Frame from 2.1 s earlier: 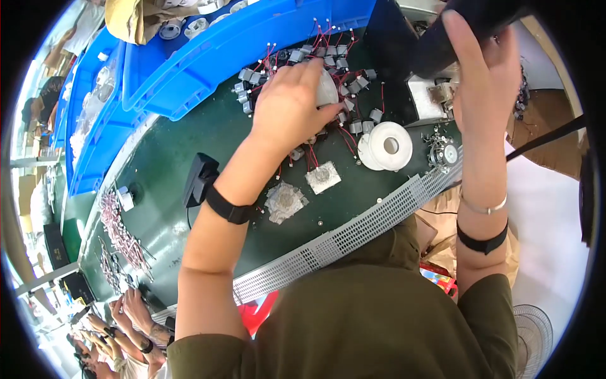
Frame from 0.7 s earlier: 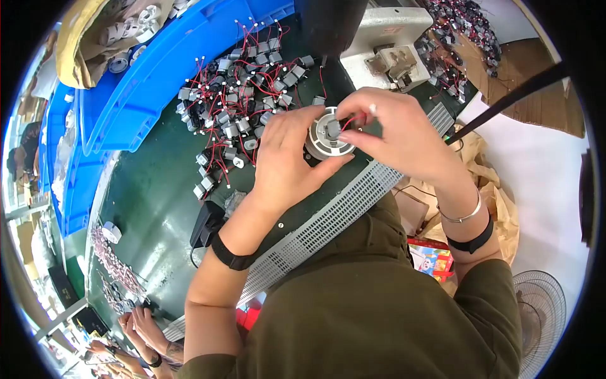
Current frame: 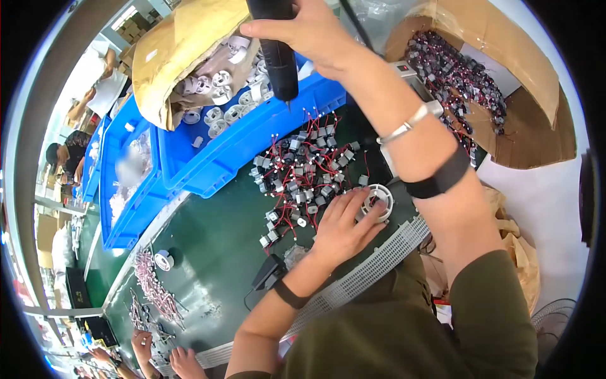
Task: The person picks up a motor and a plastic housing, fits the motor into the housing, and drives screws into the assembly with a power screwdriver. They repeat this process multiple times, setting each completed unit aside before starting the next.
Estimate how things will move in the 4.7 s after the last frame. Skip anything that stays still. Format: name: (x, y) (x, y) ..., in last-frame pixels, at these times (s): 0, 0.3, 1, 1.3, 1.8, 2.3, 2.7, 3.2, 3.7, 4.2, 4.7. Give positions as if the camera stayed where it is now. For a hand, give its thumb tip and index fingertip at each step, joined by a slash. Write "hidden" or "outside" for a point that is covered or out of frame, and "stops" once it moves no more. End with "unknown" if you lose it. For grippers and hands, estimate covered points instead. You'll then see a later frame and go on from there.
black power screwdriver: (276, 43) (439, 108) (450, 127) (459, 134) (431, 153) (419, 156) (415, 157) (436, 139) (334, 53) stops
round white plastic housing: (375, 203) (367, 198) (366, 203) (365, 203) (372, 197) (373, 199) (376, 199) (344, 198) hidden hidden hidden
small gray motor with red wires: (372, 204) (365, 198) (365, 202) (364, 201) (372, 196) (372, 197) (374, 197) (342, 199) hidden hidden hidden
left hand: (377, 225)/(378, 205) (368, 215)/(368, 197) (365, 219)/(368, 201) (366, 220)/(368, 200) (376, 217)/(372, 197) (378, 218)/(373, 199) (378, 217)/(374, 198) (341, 214)/(323, 195) (178, 206)/(158, 194) (219, 118)/(214, 112) (209, 109)/(208, 97)
right hand: (239, 30)/(248, 11) (437, 42)/(424, 42) (451, 91)/(452, 69) (456, 105)/(458, 79) (437, 110)/(407, 75) (419, 122)/(385, 105) (422, 139)/(391, 110) (457, 89)/(434, 81) (287, 219)/(281, 206) (270, 199)/(255, 188) (281, 193)/(269, 181)

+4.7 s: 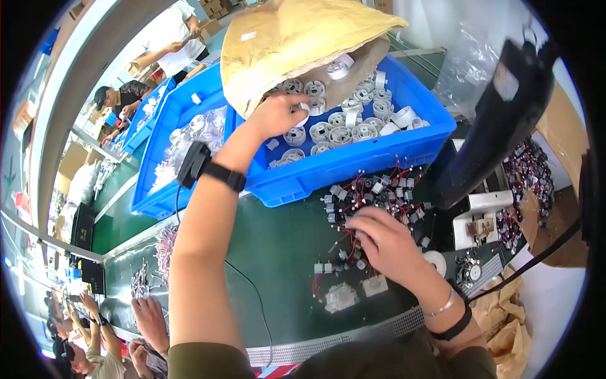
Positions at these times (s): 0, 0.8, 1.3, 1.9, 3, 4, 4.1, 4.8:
black power screwdriver: (497, 118) (497, 118) (497, 118) (497, 118) (430, 141) (518, 221) stops
round white plastic housing: (300, 114) (418, 268) (426, 267) (428, 266) (433, 266) (422, 266) stops
small gray motor with red wires: (350, 224) (468, 227) (434, 263) (442, 263) (436, 264) (421, 264) stops
left hand: (303, 119)/(304, 104) (416, 283)/(419, 255) (425, 285)/(431, 249) (421, 286)/(429, 247) (425, 282)/(437, 265) (413, 283)/(426, 266) (413, 283)/(426, 266) unknown
right hand: (359, 236)/(354, 221) (472, 234)/(471, 209) (438, 270)/(442, 253) (434, 274)/(445, 259) (439, 97)/(435, 76) (530, 234)/(538, 210) (517, 203)/(527, 185) (521, 212)/(533, 189)

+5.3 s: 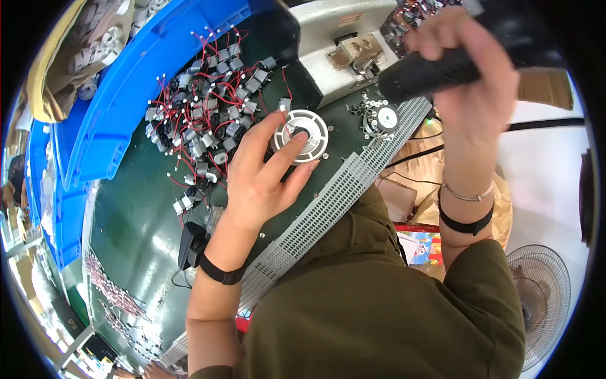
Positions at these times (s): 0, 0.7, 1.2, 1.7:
black power screwdriver: (459, 62) (407, 64) (404, 68) (389, 73)
left hand: (306, 159)/(301, 134) (314, 158)/(305, 136) (317, 157)/(307, 134) (319, 158)/(307, 136)

